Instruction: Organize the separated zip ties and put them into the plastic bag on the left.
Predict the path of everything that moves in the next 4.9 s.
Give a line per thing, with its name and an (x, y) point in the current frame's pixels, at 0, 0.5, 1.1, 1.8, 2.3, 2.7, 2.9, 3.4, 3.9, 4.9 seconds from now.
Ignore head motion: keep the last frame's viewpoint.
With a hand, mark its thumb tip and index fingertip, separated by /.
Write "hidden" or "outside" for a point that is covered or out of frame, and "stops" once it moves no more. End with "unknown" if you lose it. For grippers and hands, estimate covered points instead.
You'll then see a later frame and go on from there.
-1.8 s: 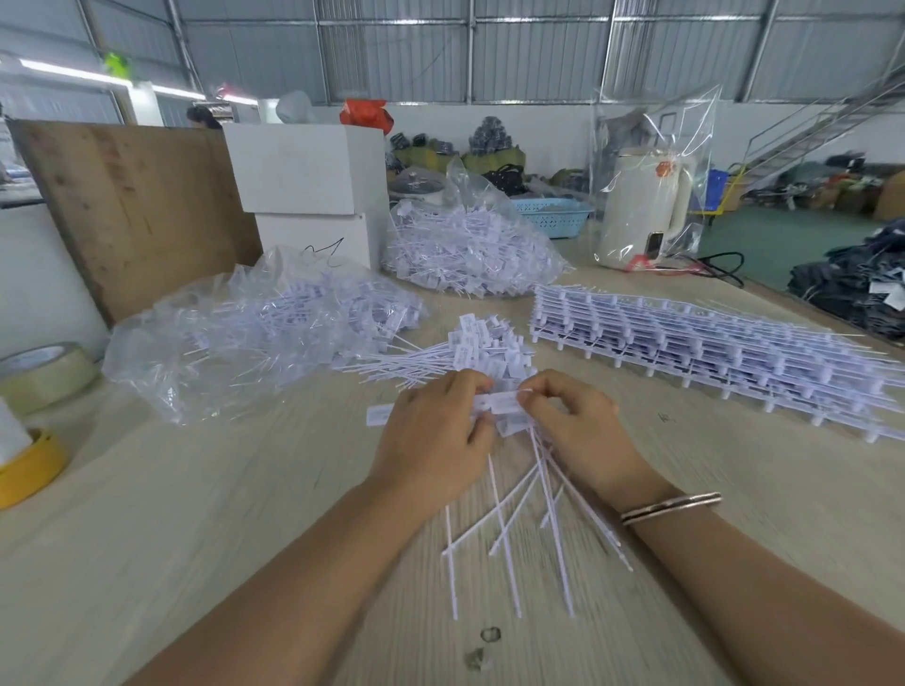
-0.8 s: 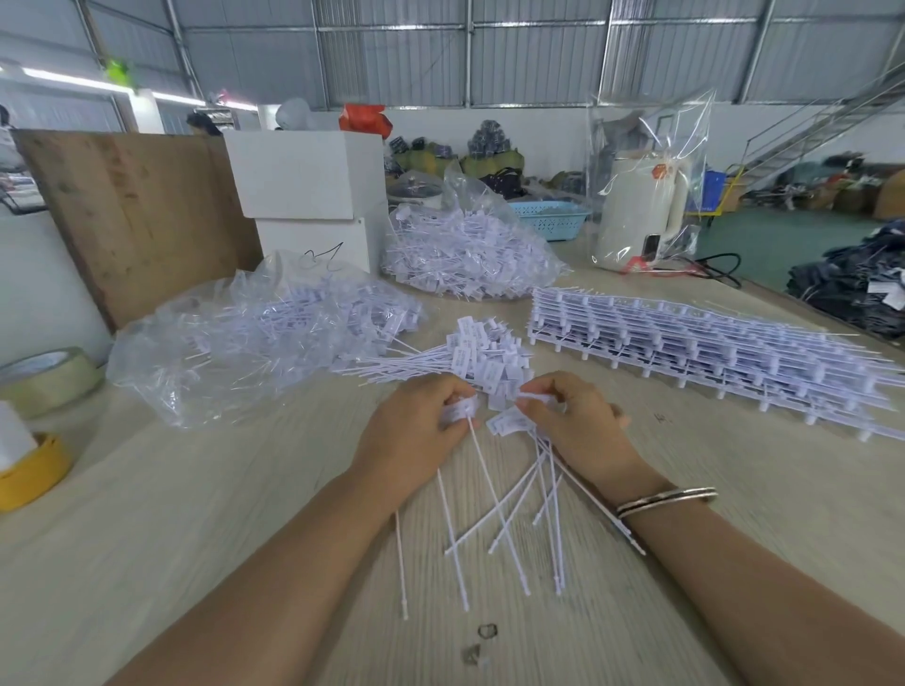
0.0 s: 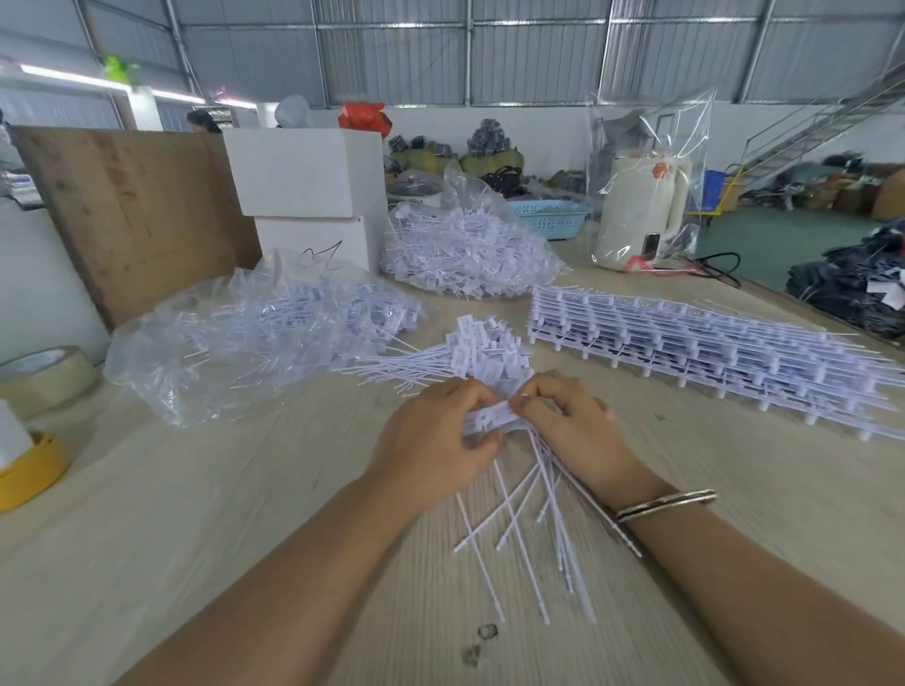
short row of white zip ties: (478, 421) (481, 415) (486, 408) (492, 402) (471, 407) (497, 406) (495, 413) (498, 400) hidden hidden
bunch of separated white zip ties: (542, 467) (542, 467) (542, 467) (542, 467) (542, 467) (542, 467) (542, 467) (542, 467) (528, 439) (537, 442)
left hand: (499, 429)/(496, 401) (483, 422)/(486, 401) (485, 405)/(501, 390) (494, 390)/(514, 401) (480, 414)/(493, 381) (488, 437)/(513, 389) (484, 419)/(491, 400) (480, 398)/(500, 407) (476, 414)/(502, 369) (485, 444)/(483, 430)
right hand: (506, 397)/(512, 413) (502, 405)/(501, 411) (504, 393)/(499, 396) (526, 376)/(526, 386) (535, 391)/(529, 373) (515, 389)/(520, 409) (495, 404)/(504, 422) (510, 390)/(510, 401) (532, 378)/(540, 369) (608, 378)/(573, 387)

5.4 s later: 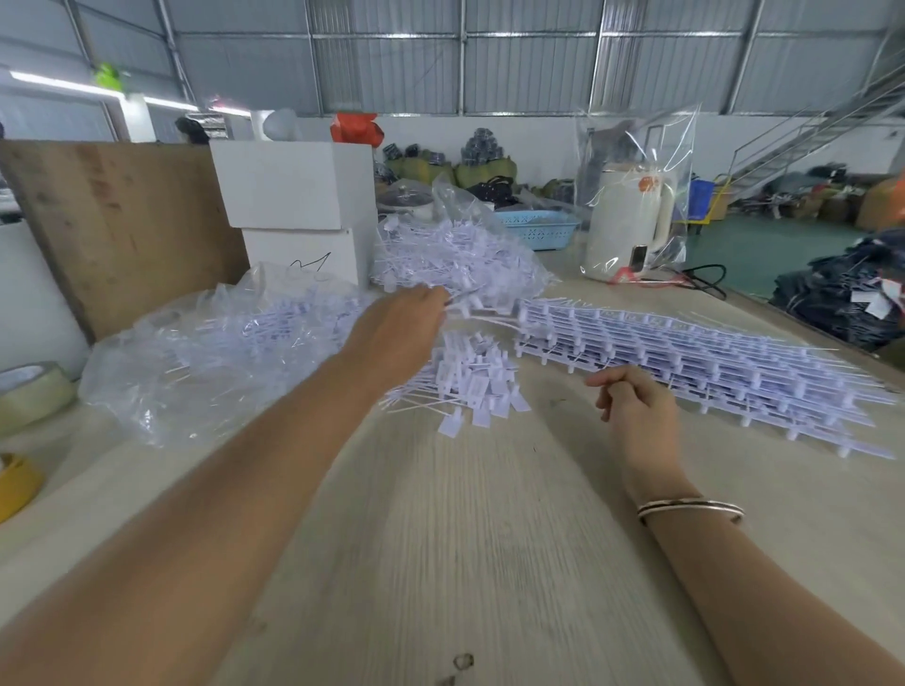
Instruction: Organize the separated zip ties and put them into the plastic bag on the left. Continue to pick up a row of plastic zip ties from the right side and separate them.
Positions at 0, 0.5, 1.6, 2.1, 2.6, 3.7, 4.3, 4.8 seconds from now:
long row of white zip ties: hidden hidden (714, 416) (665, 450) (401, 379) (367, 486) (339, 462) (331, 460)
left hand: (440, 307)/(439, 300) (428, 351)/(452, 310) (586, 357)/(602, 377) (551, 319)/(555, 339) (496, 292)/(502, 310) (447, 442)/(429, 452) (468, 467)/(475, 438) (481, 445)/(470, 438)
right hand: (615, 392)/(586, 385) (606, 391)/(578, 389) (629, 392)/(609, 384) (579, 369)/(548, 358) (654, 357)/(640, 334) (514, 427)/(518, 447) (494, 438)/(514, 462) (489, 447)/(490, 452)

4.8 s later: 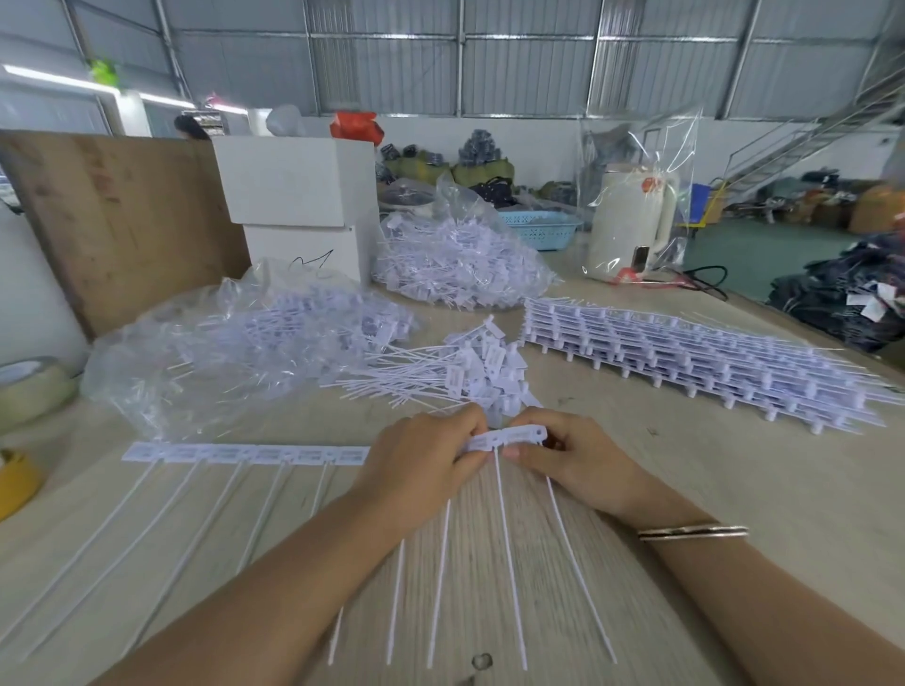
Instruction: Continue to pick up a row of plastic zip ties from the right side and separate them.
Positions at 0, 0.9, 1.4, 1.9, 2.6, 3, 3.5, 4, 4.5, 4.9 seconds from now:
long row of white zip ties: (339, 457) (323, 455) (303, 453) (331, 447) (342, 453) (337, 450) (338, 448) (331, 450) (324, 447) (348, 450)
white tagged zip tie: hidden (567, 477) (577, 478) (564, 537) stops
white tagged zip tie: hidden hidden hidden hidden hidden hidden (544, 386) (565, 445) (591, 551) (591, 551)
left hand: (491, 443)/(479, 435) (495, 448)/(479, 442) (478, 437)/(456, 431) (499, 450)/(478, 431) (470, 452)/(469, 452) (462, 428)/(454, 448) (482, 440)/(473, 448) (465, 442)/(472, 443) (451, 441)/(465, 426) (458, 451)/(477, 427)
right hand: (499, 445)/(501, 450) (514, 425)/(501, 418) (527, 405)/(518, 400) (475, 439)/(489, 469) (495, 451)/(497, 438) (533, 434)/(500, 407) (497, 430)/(511, 457) (539, 412)/(514, 394) (542, 433)/(510, 430) (522, 452)/(477, 426)

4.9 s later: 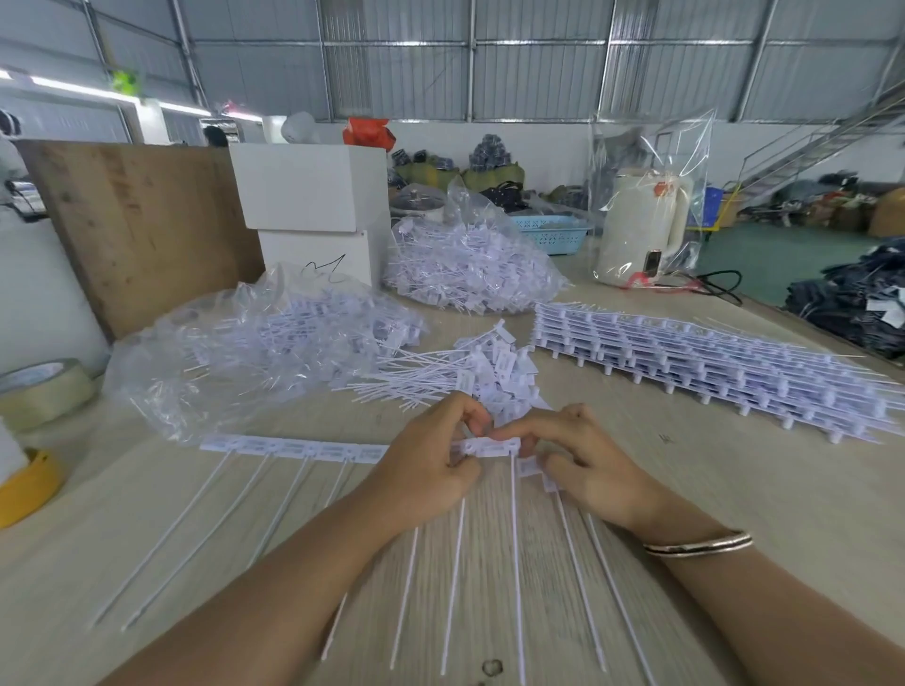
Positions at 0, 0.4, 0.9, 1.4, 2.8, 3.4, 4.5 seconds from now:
long row of white zip ties: (361, 454) (361, 455) (364, 456) (349, 450) (370, 457) (345, 448) (387, 440)
white tagged zip tie: hidden hidden (533, 389) (593, 387) hidden hidden hidden
white tagged zip tie: hidden hidden hidden hidden (523, 430) (554, 456) hidden
left hand: (469, 456)/(489, 433) (473, 426)/(466, 454) (492, 433)/(471, 453) (464, 405)/(457, 434) (486, 426)/(476, 461) (443, 402)/(450, 426) (473, 423)/(468, 437)
right hand: (534, 458)/(488, 432) (510, 451)/(494, 436) (507, 434)/(529, 457) (575, 386)/(553, 387) (505, 442)/(507, 457) (546, 432)/(512, 410) (513, 456)/(504, 436)

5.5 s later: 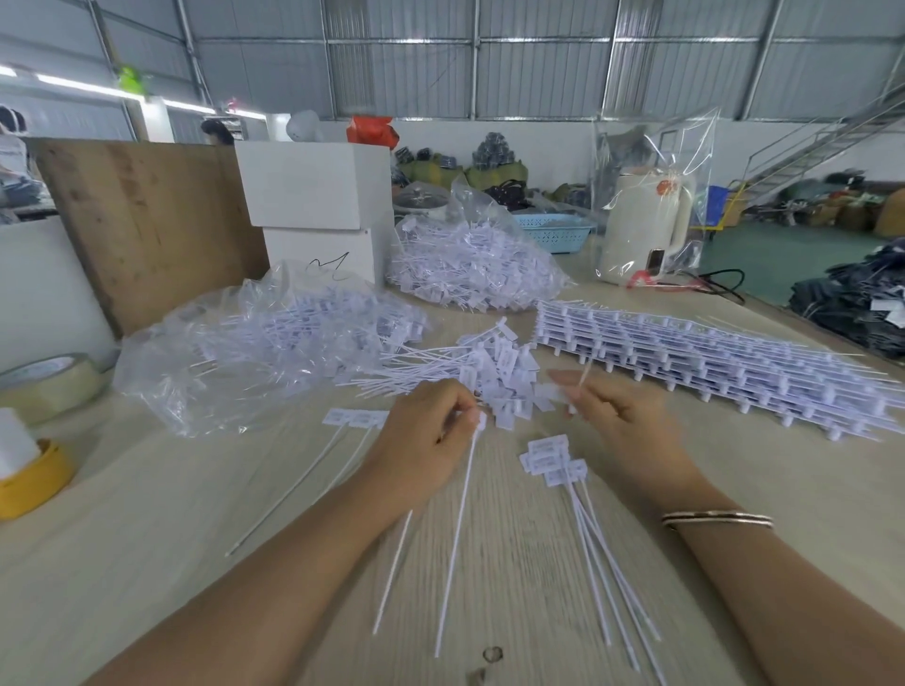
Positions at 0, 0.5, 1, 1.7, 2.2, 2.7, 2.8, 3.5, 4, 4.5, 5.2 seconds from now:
long row of white zip ties: (385, 421) (385, 438) (430, 438) (425, 442) (445, 436) (463, 434) (465, 433) (420, 434) (421, 436) (451, 441) (452, 441)
white tagged zip tie: (580, 385) (576, 525) hidden hidden hidden hidden hidden hidden hidden hidden hidden
left hand: (469, 409)/(475, 421) (460, 427)/(479, 381) (481, 435)/(489, 416) (476, 417)/(457, 450) (488, 412)/(485, 442) (482, 440)/(492, 429) (480, 453)/(490, 429) (473, 441)/(475, 426) (469, 438)/(477, 406) (465, 423)/(456, 450) (489, 425)/(473, 444)
right hand: (563, 390)/(544, 392) (544, 428)/(508, 414) (500, 443)/(504, 444) (509, 444)/(514, 452) (520, 420)/(524, 428) (506, 441)/(507, 443) (507, 441)/(506, 444) (533, 421)/(518, 395) (511, 421)/(494, 404) (511, 419)/(504, 433) (506, 422)/(513, 453)

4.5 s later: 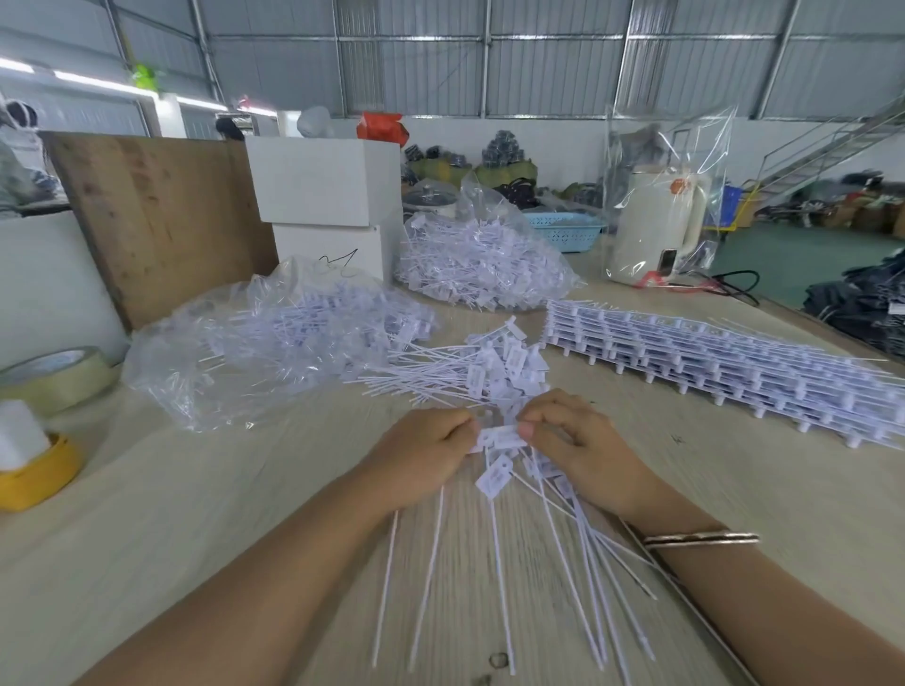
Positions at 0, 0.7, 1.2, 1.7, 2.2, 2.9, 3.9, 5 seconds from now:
long row of white zip ties: (460, 441) (460, 441) (440, 431) (456, 431) (483, 432) (489, 439) (469, 417) (499, 428)
white tagged zip tie: hidden (560, 401) (612, 374) (562, 486) hidden hidden hidden hidden
left hand: (473, 423)/(464, 451) (498, 425)/(481, 444) (453, 395)/(454, 422) (454, 424)/(487, 412) (483, 425)/(501, 414) (493, 414)/(476, 439) (454, 421)/(459, 427) (495, 428)/(505, 431)
right hand: (520, 420)/(513, 434) (515, 423)/(522, 455) (564, 387)/(547, 401) (555, 450)/(510, 429) (522, 438)/(499, 422) (506, 437)/(509, 434) (570, 444)/(514, 419) (515, 439)/(506, 422)

